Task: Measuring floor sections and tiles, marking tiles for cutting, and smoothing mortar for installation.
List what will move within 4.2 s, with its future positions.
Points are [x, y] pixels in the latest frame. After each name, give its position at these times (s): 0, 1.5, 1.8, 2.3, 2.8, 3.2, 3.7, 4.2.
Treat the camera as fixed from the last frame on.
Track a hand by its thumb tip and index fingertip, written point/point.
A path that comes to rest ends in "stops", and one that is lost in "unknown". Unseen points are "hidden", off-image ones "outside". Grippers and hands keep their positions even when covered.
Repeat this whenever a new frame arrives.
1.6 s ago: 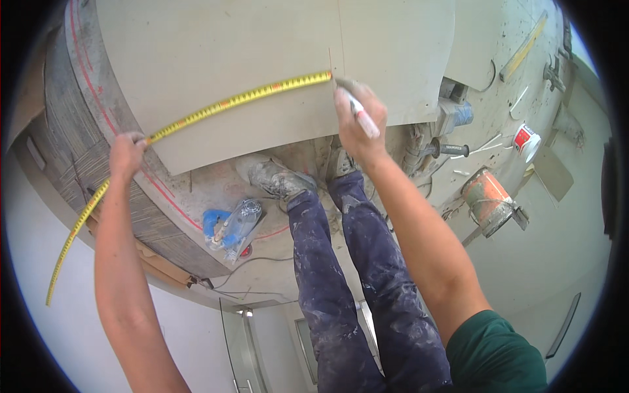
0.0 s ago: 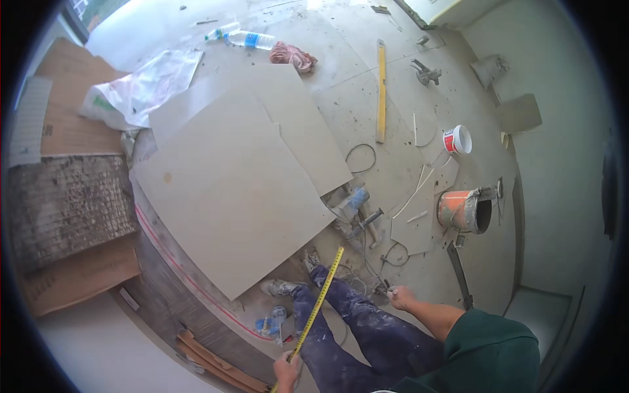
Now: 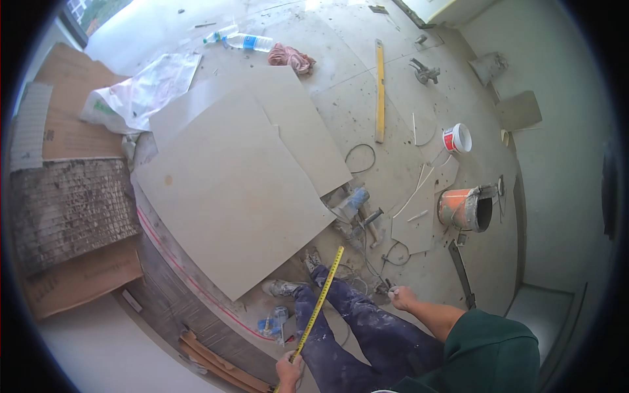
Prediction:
yellow measuring tape strip: [304, 337] [265, 340] [286, 292] [313, 172] [328, 64] [347, 36] [350, 22] outside
white and red marker pen: [392, 293] [433, 302] [439, 304] [480, 192] [474, 149] [463, 68] [462, 58] [458, 36]
left hand: [300, 357]/[294, 353] [282, 355]/[275, 354] [301, 306]/[295, 307] [328, 182]/[324, 186] [336, 67]/[336, 75] [355, 38]/[356, 46] [356, 23]/[358, 30] outside
right hand: [389, 295]/[390, 293] [430, 301]/[426, 302] [436, 302]/[433, 304] [473, 189]/[471, 193] [467, 147]/[466, 150] [455, 65]/[454, 68] [454, 53]/[451, 57] [449, 31]/[447, 36]

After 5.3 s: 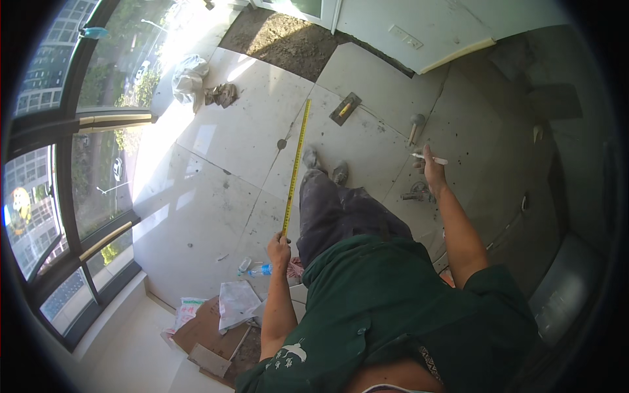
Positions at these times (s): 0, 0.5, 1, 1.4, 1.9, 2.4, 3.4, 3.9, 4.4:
yellow measuring tape strip: [285, 226] [287, 158] [291, 111] [297, 104] [294, 102] [296, 97] [295, 96] [337, 135] [344, 139]
white and red marker pen: [431, 158] [419, 145] [330, 148] [332, 140] [331, 138] [334, 133] [337, 133] [352, 125] [357, 126]
left hand: [283, 237]/[283, 231] [281, 165]/[284, 165] [289, 116]/[290, 116] [295, 108]/[294, 108] [292, 106]/[292, 105] [292, 102]/[292, 101] [292, 100]/[291, 100] [320, 154]/[320, 155] [327, 161]/[327, 163]
right hand: [423, 149]/[416, 154] [407, 140]/[403, 147] [323, 144]/[319, 150] [324, 136]/[319, 140] [322, 133]/[317, 139] [326, 131]/[320, 135] [328, 130]/[322, 134] [344, 122]/[342, 125] [349, 122]/[350, 124]

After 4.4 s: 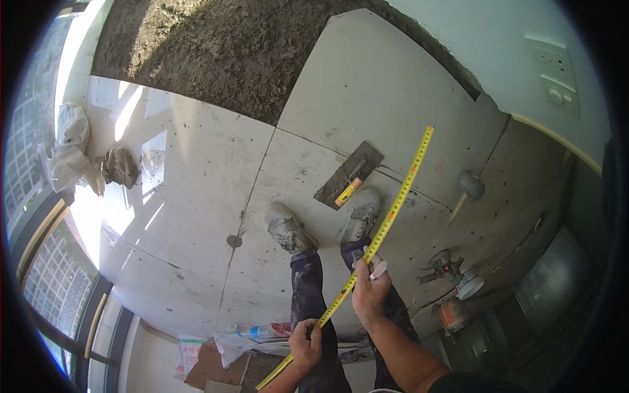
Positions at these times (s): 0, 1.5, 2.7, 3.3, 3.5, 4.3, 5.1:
yellow measuring tape strip: [348, 287] [371, 116] [368, 118] [376, 156] [339, 149] [340, 180] [361, 177]
white and red marker pen: [377, 271] [425, 60] [423, 57] [415, 120] [404, 144] [401, 103] [412, 115]
left hand: [317, 326]/[316, 324] [233, 250]/[240, 219] [237, 261]/[238, 226] [208, 251]/[206, 235] [178, 217]/[176, 206] [241, 248]/[242, 243] [260, 236]/[256, 225]
right hand: [362, 262]/[363, 252] [424, 62]/[418, 51] [421, 59]/[417, 49] [407, 121]/[411, 125] [398, 147]/[403, 154] [389, 107]/[392, 100] [398, 116]/[404, 119]

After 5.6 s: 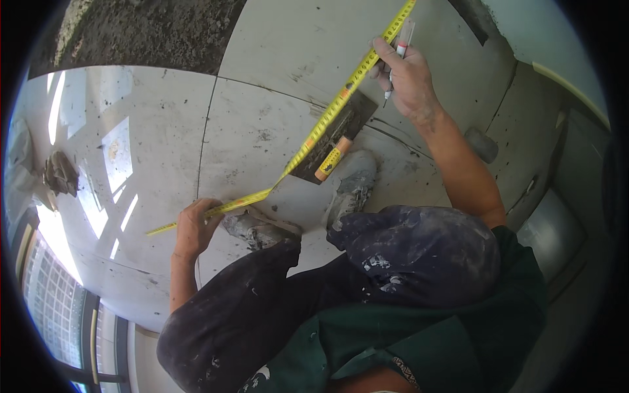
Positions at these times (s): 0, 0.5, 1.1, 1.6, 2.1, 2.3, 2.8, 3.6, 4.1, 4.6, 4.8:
yellow measuring tape strip: [313, 140] [339, 169] [387, 145] [406, 117] [399, 77] [395, 62] [387, 44] stops
white and red marker pen: [400, 54] [424, 102] [418, 109] [442, 75] [442, 22] [430, 5] outside outside stops
flat steel trowel with yellow-orange handle: [333, 139] [333, 139] outside outside outside outside outside outside stops
left hand: [220, 218]/[215, 206] [260, 180]/[255, 158] outside outside outside outside outside outside stops
right hand: [376, 43]/[372, 51] [406, 101]/[391, 110] [411, 109]/[409, 104] [433, 69]/[434, 70] [430, 17]/[430, 17] [419, 1]/[423, 5] outside outside outside outside outside

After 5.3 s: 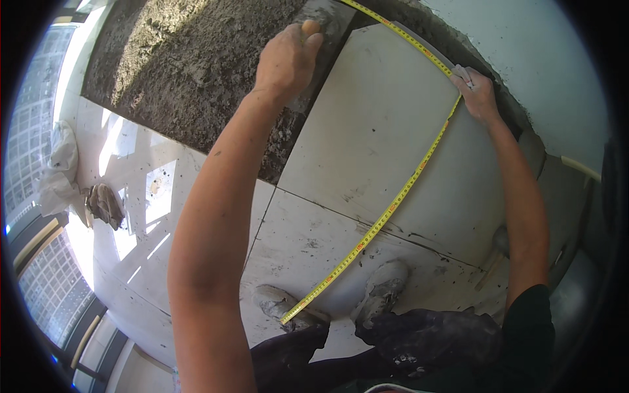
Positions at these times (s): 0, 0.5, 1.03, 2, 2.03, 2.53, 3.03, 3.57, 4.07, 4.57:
yellow measuring tape strip: [430, 153] [448, 186] [430, 155] [443, 158] [443, 158] [438, 145] [434, 142] [435, 139] [434, 141] [426, 157]
white and red marker pen: [465, 78] [497, 124] [467, 75] [480, 85] [480, 84] [469, 67] [461, 70] [460, 68] [459, 69] [464, 87]
flat steel trowel with yellow-orange handle: [313, 41] [386, 96] [330, 109] [323, 40] [324, 40] [327, 36] [328, 34] [329, 33] [327, 34] [291, 55]
left hand: [321, 37]/[306, 34] [409, 113]/[394, 99] [345, 124]/[331, 103] [331, 40]/[318, 33] [331, 39]/[319, 32] [335, 37]/[323, 34] [335, 36]/[324, 35] [336, 36]/[324, 36] [335, 37]/[324, 37] [290, 56]/[280, 43]
right hand: [455, 77]/[458, 73] [482, 120]/[488, 128] [456, 76]/[457, 71] [466, 84]/[471, 87] [466, 83]/[470, 86] [457, 68]/[458, 63] [449, 69]/[450, 60] [449, 70]/[450, 59] [448, 70]/[448, 59] [451, 85]/[452, 76]

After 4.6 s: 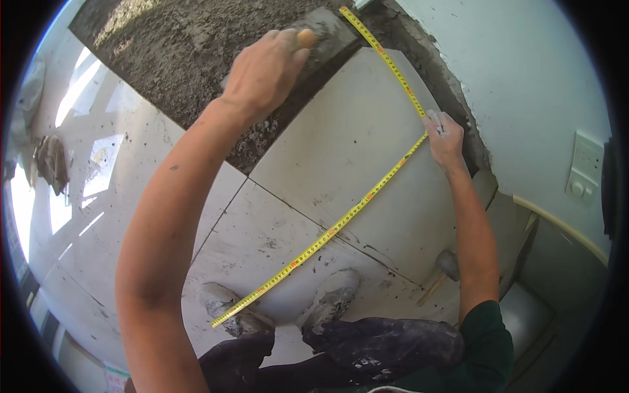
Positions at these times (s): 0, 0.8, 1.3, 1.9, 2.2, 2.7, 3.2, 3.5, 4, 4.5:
yellow measuring tape strip: [387, 178] [389, 264] [349, 386] outside outside outside outside outside outside outside
white and red marker pen: [436, 124] [447, 238] [543, 347] hidden hidden outside outside outside outside outside
flat steel trowel with yellow-orange handle: [301, 51] [376, 154] [371, 167] [371, 167] [371, 167] hidden hidden hidden hidden hidden
left hand: [304, 52]/[295, 36] [386, 177]/[381, 148] outside/[327, 380] outside outside outside outside outside outside outside
right hand: [425, 119]/[428, 112] [435, 230]/[437, 237] [550, 333]/[552, 310] unknown

